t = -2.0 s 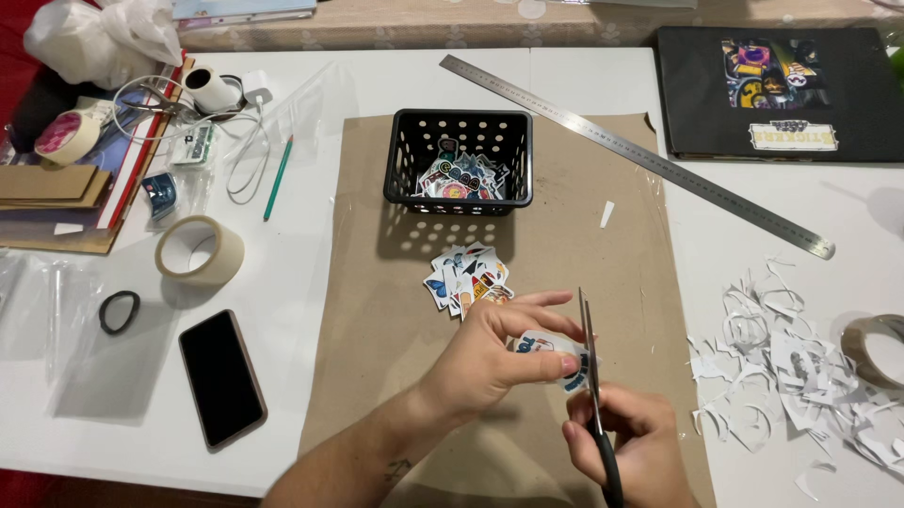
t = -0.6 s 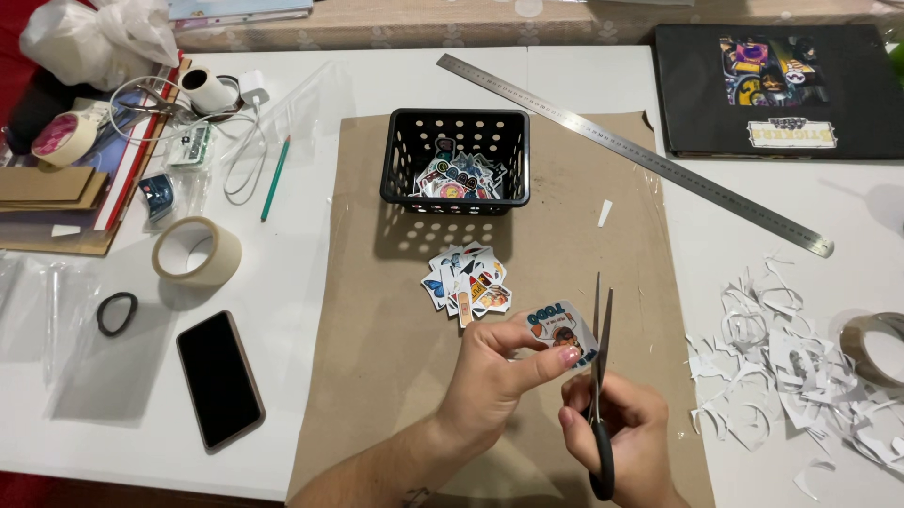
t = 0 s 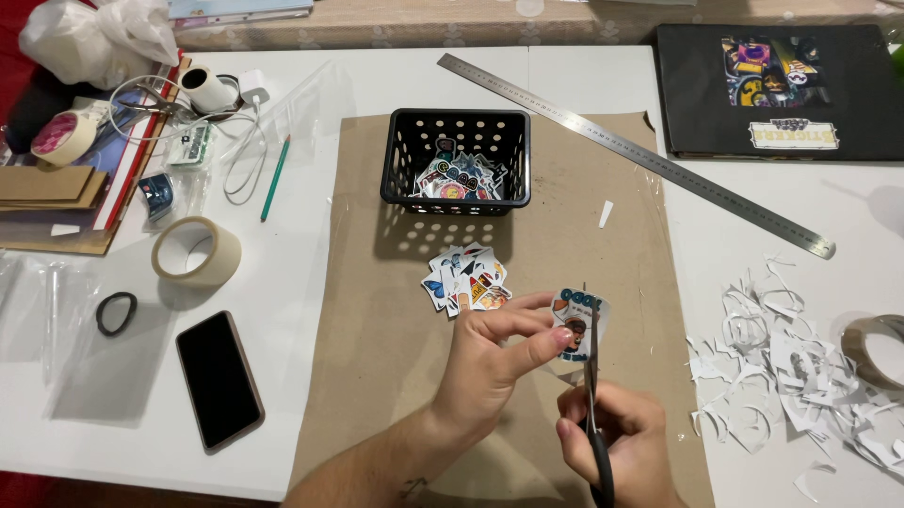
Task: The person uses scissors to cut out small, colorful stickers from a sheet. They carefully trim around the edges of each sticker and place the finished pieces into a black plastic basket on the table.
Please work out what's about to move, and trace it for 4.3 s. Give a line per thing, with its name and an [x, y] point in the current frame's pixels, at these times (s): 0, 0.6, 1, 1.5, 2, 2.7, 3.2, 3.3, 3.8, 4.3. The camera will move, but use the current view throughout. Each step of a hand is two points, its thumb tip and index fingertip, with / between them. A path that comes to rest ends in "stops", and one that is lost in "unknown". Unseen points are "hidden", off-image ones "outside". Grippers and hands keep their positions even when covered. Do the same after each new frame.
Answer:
cartoon face sticker with teal lettering: [576, 326] [581, 332] [583, 334] [587, 338] [588, 345] [575, 344] [556, 354] [557, 357] [553, 359] [561, 359]
left hand: [569, 337]/[566, 340] [564, 352]/[555, 354] [568, 354]/[562, 351] [570, 354]/[561, 351] [569, 362]/[556, 359] [570, 367]/[564, 367] [561, 329]/[562, 334] [560, 333]/[563, 332] [556, 336]/[559, 332] [555, 339]/[556, 338]

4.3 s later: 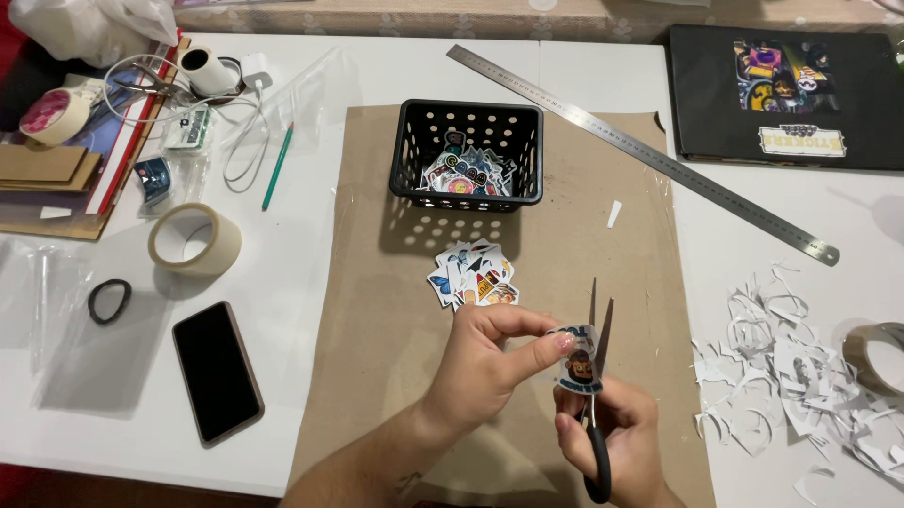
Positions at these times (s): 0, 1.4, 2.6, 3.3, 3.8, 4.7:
cartoon face sticker with teal lettering: [576, 360] [571, 354] [573, 371] [577, 374] [578, 379] [569, 363]
left hand: [571, 339]/[571, 338] [569, 327]/[569, 326] [576, 354]/[577, 359] [578, 354]/[579, 361] [579, 358]/[580, 365] [578, 339]/[578, 345]
right hand: [556, 416]/[570, 421] [556, 415]/[572, 422] [566, 416]/[580, 423] [565, 409]/[569, 405] [569, 406]/[569, 402] [572, 418]/[588, 426]

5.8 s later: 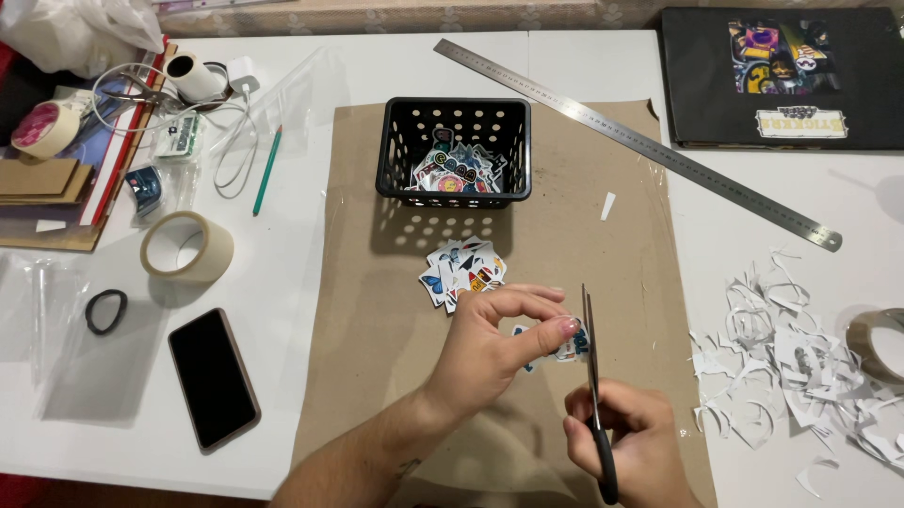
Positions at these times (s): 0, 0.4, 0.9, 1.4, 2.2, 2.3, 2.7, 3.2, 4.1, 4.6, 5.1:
black-handled scissors: [595, 392] [600, 391] [585, 392] [571, 359] [592, 322] [602, 317] [572, 325] [580, 315] [574, 315] [577, 306] [663, 231]
cartoon face sticker with teal lettering: [557, 343] [559, 342] [481, 175] hidden hidden hidden hidden hidden hidden hidden hidden
orange bandage-shaped sticker: [461, 307] [461, 307] [461, 307] [461, 307] [463, 312] [463, 313] [491, 321] [534, 334] [528, 340] [522, 338] [546, 247]
curved white paper offcut: hidden [550, 375] [550, 375] [608, 348] [671, 337] stops
left hand: [575, 325]/[571, 328] [576, 325]/[570, 328] [493, 159]/[488, 164] [495, 178]/[486, 167] [483, 336]/[472, 293] [478, 336]/[461, 312] [470, 302]/[470, 294] [526, 361]/[523, 348] [521, 351]/[524, 341] [521, 332]/[522, 329] [565, 256]/[560, 252]
right hand: [565, 423]/[580, 428] [568, 421]/[586, 429] [558, 418]/[557, 410] [556, 372]/[541, 361] [545, 341]/[558, 321] [552, 333]/[568, 313] [526, 341]/[538, 324] [535, 330]/[552, 328] [531, 332]/[548, 329] [531, 324]/[551, 317] [585, 270]/[607, 252]

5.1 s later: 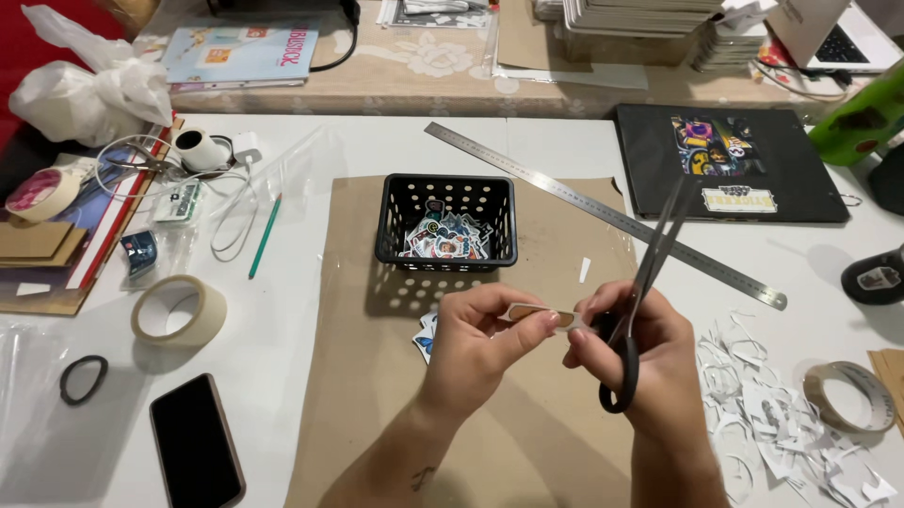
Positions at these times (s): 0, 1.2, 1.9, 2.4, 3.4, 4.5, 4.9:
black-handled scissors: [636, 299] [535, 357] [557, 347] [580, 339] [549, 348] stops
orange bandage-shaped sticker: [542, 316] [511, 311] [506, 320] [523, 314] stops
left hand: [555, 321]/[550, 318] [503, 315]/[511, 317] [506, 307]/[507, 321] [522, 323]/[522, 322] [520, 321]/[513, 336] stops
right hand: [572, 333]/[590, 317] [492, 392]/[517, 393] [509, 389]/[523, 371] [531, 364]/[540, 363] [504, 377]/[517, 380] [507, 378]/[525, 390] [504, 380]/[523, 391]

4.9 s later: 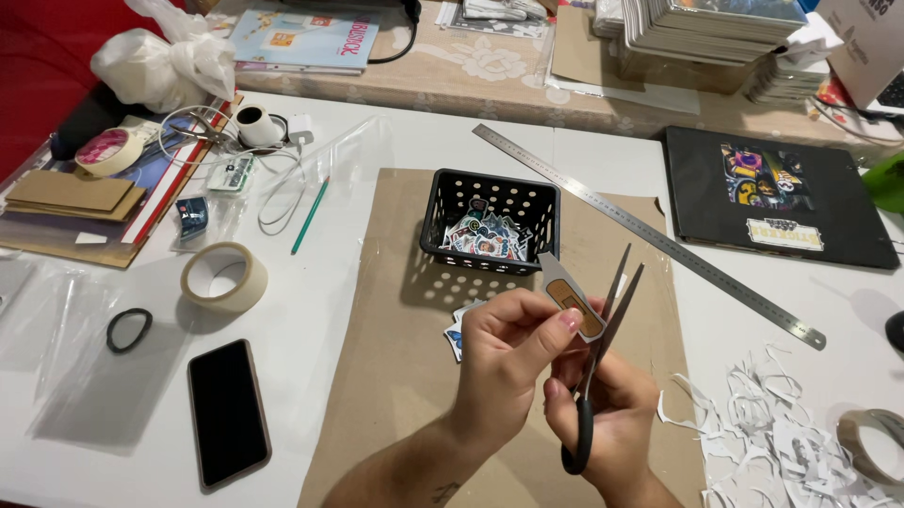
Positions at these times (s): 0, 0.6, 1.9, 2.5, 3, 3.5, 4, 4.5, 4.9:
black-handled scissors: [595, 356] [580, 362] [561, 361] [572, 362] [581, 359] [587, 353] stops
orange bandage-shaped sticker: [575, 309] [565, 301] [543, 304] [557, 322] [567, 334] [576, 340] [578, 346] stops
left hand: [575, 316]/[568, 336] [563, 308]/[558, 306] [537, 289]/[543, 287] [553, 302]/[558, 304] [565, 314]/[568, 314] [575, 319]/[578, 326] [581, 324]/[581, 333] stops
right hand: [548, 378]/[564, 391] [537, 388]/[550, 398] [528, 397]/[546, 405] [537, 393]/[555, 404] [547, 389]/[559, 395] [555, 385]/[568, 394] [558, 380]/[565, 386] [559, 380]/[558, 379] [558, 381]/[552, 371]

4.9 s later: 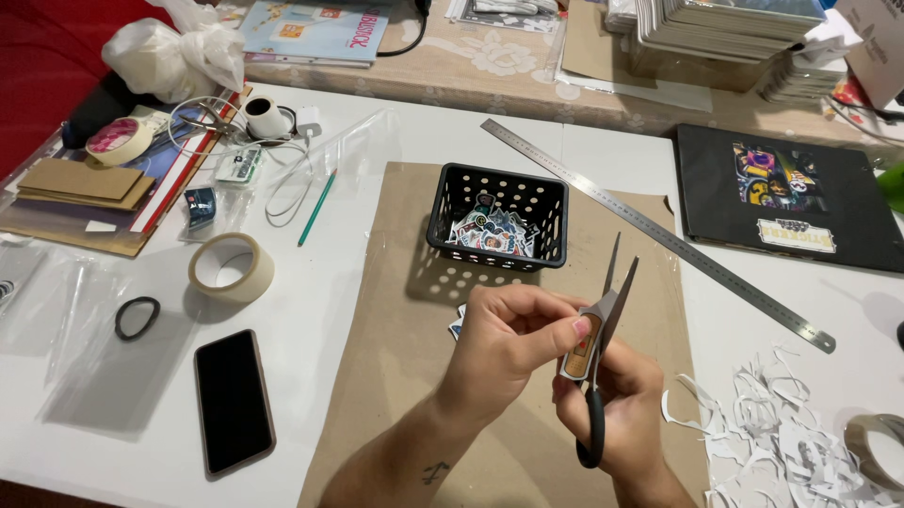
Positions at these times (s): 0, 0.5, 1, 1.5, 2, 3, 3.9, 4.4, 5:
black-handled scissors: [597, 350] [595, 349] [594, 348] [587, 348] [585, 348] [572, 356] [583, 352] [600, 346] [597, 346]
orange bandage-shaped sticker: [581, 346] [581, 344] [571, 340] [572, 313] [564, 306] [528, 294] [555, 280] [578, 299] [573, 294]
left hand: [586, 324]/[588, 325] [585, 323]/[587, 324] [581, 317]/[582, 315] [571, 310]/[575, 304] [566, 301]/[570, 298] [550, 289]/[549, 288] [559, 297]/[568, 288] [581, 314]/[583, 318] [575, 306]/[576, 311]
right hand: [564, 377]/[557, 367] [563, 375]/[566, 373] [563, 376]/[578, 388] [556, 379]/[572, 386] [554, 383]/[566, 387] [545, 390]/[554, 394] [550, 387]/[561, 389] [556, 371]/[576, 388] [561, 379]/[574, 385]

